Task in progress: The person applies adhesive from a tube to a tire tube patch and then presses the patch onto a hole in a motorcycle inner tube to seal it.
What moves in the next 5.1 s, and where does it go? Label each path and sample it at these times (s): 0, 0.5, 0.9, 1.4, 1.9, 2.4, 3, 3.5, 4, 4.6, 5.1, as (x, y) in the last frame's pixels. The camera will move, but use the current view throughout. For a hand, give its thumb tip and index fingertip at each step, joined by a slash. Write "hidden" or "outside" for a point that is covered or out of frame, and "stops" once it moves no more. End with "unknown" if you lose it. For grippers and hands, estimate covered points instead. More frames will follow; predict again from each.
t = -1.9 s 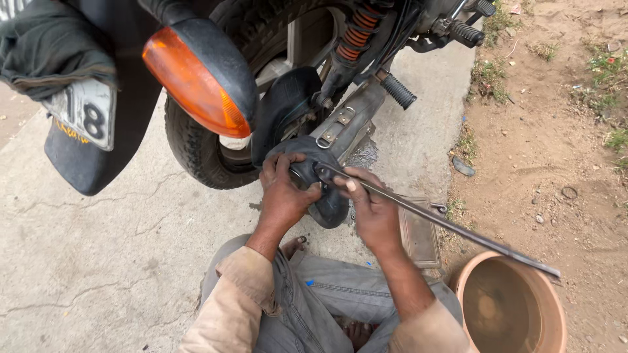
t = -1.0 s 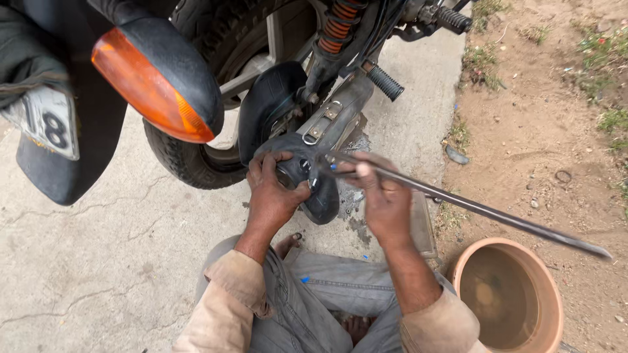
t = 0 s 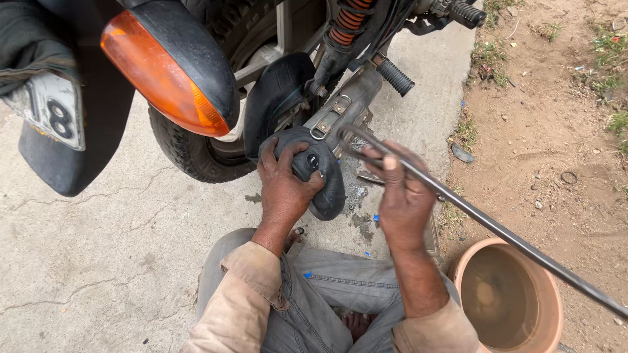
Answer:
hooked metal tire lever: (476, 216) (476, 185) (433, 175) (452, 196) (479, 179) (476, 175) (473, 202) (486, 203) (497, 187) (475, 161) (449, 210)
left hand: (319, 180)/(305, 147) (316, 179)/(303, 145) (317, 183)/(301, 148) (317, 182)/(300, 148) (321, 183)/(305, 149) (322, 185)/(306, 151) (321, 185)/(305, 150) (320, 182)/(304, 149) (324, 188)/(307, 149) (316, 195)/(280, 143) (234, 225)/(216, 209)
right hand: (372, 162)/(365, 149) (379, 147)/(368, 136) (349, 150)/(341, 143) (352, 155)/(344, 149) (381, 146)/(371, 144) (377, 144)/(363, 145) (360, 163)/(348, 159) (369, 160)/(357, 158) (379, 161)/(365, 159) (395, 168)/(386, 176) (431, 218)/(436, 227)

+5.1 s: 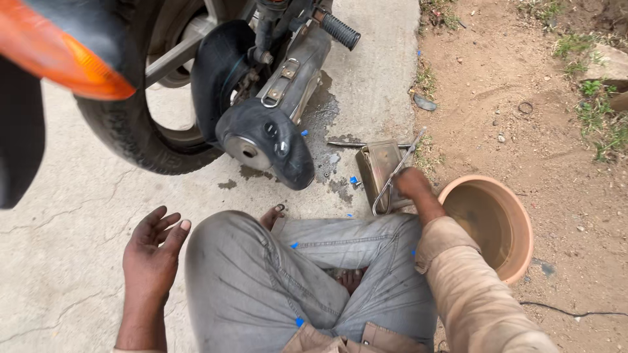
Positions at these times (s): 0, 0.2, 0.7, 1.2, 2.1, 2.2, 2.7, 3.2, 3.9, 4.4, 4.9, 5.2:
hooked metal tire lever: (399, 169) (366, 88) (366, 88) (366, 88) (366, 88) hidden hidden hidden hidden hidden hidden hidden
motorcycle rear wheel with black tire: (162, 74) (162, 74) (162, 74) (162, 74) (92, 171) (105, 148) (104, 117) (121, 121) (112, 120) (116, 111) (126, 104) (127, 94)
left hand: (186, 225)/(163, 211) (180, 209)/(159, 195) (0, 113)/outside (60, 51)/outside (4, 178)/(31, 154) (7, 152)/(37, 133) (28, 133)/(49, 122) (58, 181)/(86, 168) (29, 170)/(55, 160) (35, 172)/(59, 162) (34, 168)/(52, 158) (25, 161)/(46, 151)
right hand: (393, 177)/(399, 185) (408, 145)/(408, 149) (406, 100)/(405, 106) (396, 122)/(397, 126) (412, 119)/(412, 119) (381, 94)/(379, 91) (118, 155)/(86, 127) (119, 123)/(81, 96) (120, 79)/(87, 74) (156, 46)/(121, 48) (125, 45)/(88, 61) (102, 68)/(78, 95)

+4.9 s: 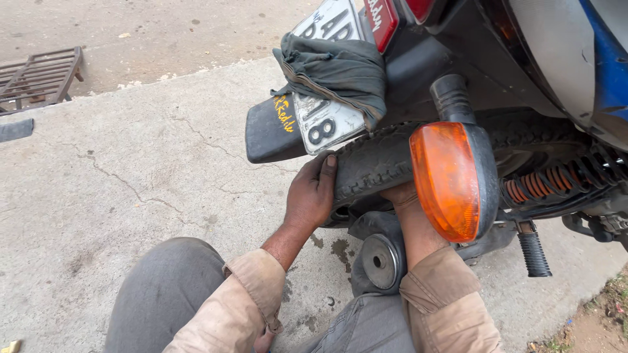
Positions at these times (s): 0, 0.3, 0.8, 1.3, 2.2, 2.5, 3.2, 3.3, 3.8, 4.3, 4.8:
left hand: (332, 159)/(330, 154) (338, 155)/(338, 153) (343, 158)/(342, 149) (312, 162)/(319, 170) (322, 156)/(325, 159) (327, 155)/(332, 156) (318, 163)/(324, 166) (319, 162)/(323, 163) (322, 159)/(325, 159) (307, 157)/(317, 161) (315, 174)/(319, 173)
right hand: (422, 139)/(395, 129) (391, 134)/(364, 133) (402, 130)/(376, 129) (448, 139)/(423, 128) (371, 144)/(339, 147) (373, 144)/(343, 145) (449, 135)/(414, 129) (441, 135)/(405, 130) (382, 144)/(346, 144) (457, 134)/(421, 125) (457, 135)/(422, 123)

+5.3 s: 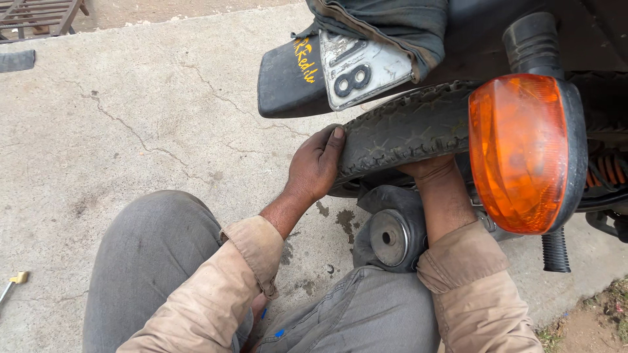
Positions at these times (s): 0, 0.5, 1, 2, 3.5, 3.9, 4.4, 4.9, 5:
motorcycle rear wheel with black tire: (412, 132) (422, 130) (432, 144) (436, 139) (438, 143) (446, 144) (439, 140) (445, 145) (446, 145)
left hand: (340, 130)/(339, 128) (346, 129)/(344, 125) (328, 124)/(337, 134) (362, 121)/(365, 120) (348, 126)/(353, 129) (358, 121)/(363, 118) (326, 133)/(335, 146) (353, 129)/(354, 138) (357, 127)/(358, 127)
right hand: (443, 102)/(403, 92) (387, 115)/(353, 120) (493, 108)/(444, 89) (389, 122)/(358, 122) (396, 138)/(369, 129) (423, 113)/(384, 105) (430, 120)/(396, 110) (378, 141)/(356, 135) (386, 139)/(362, 127)

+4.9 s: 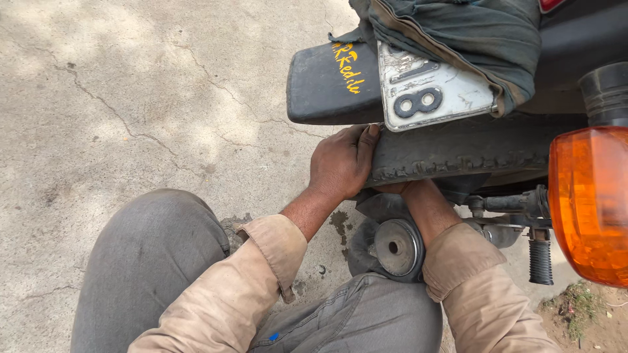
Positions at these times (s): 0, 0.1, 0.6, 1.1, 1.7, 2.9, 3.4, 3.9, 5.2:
motorcycle rear wheel with black tire: (461, 152) (464, 153) (460, 159) (458, 156) (460, 161) (462, 147) (462, 150) (465, 147) (460, 138)
left hand: (375, 129)/(371, 137) (380, 128)/(377, 126) (349, 132)/(354, 148) (383, 131)/(379, 137) (345, 129)/(348, 140) (345, 124)/(348, 141) (365, 122)/(364, 136) (380, 127)/(375, 132) (396, 119)/(382, 125)
right hand: (389, 141)/(365, 133) (400, 141)/(374, 125) (424, 154)/(414, 120) (357, 178)/(361, 145) (464, 128)/(427, 105) (471, 129)/(445, 99) (388, 138)/(392, 111) (416, 129)/(379, 118) (361, 166)/(361, 129)

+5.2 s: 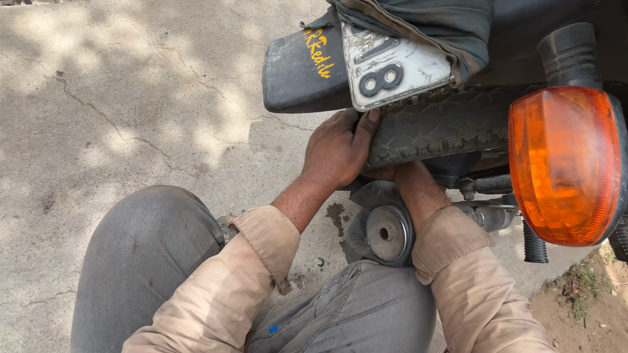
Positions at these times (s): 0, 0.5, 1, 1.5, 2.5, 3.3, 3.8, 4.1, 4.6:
motorcycle rear wheel with black tire: (442, 127) (438, 132) (437, 139) (436, 144) (443, 145) (442, 137) (416, 137) (406, 139) (417, 131)
left hand: (374, 111)/(364, 118) (367, 116)/(362, 119) (349, 110)/(349, 106) (339, 126)/(341, 132) (333, 122)/(338, 130) (384, 110)/(379, 118) (315, 120)/(319, 133) (337, 124)/(335, 137) (378, 112)/(369, 110)
right hand: (349, 161)/(348, 124) (424, 110)/(385, 105) (424, 112)/(385, 105) (436, 105)/(405, 87) (491, 99)/(449, 73) (350, 141)/(344, 116) (425, 108)/(399, 98) (368, 140)/(372, 115) (366, 138)/(350, 119)

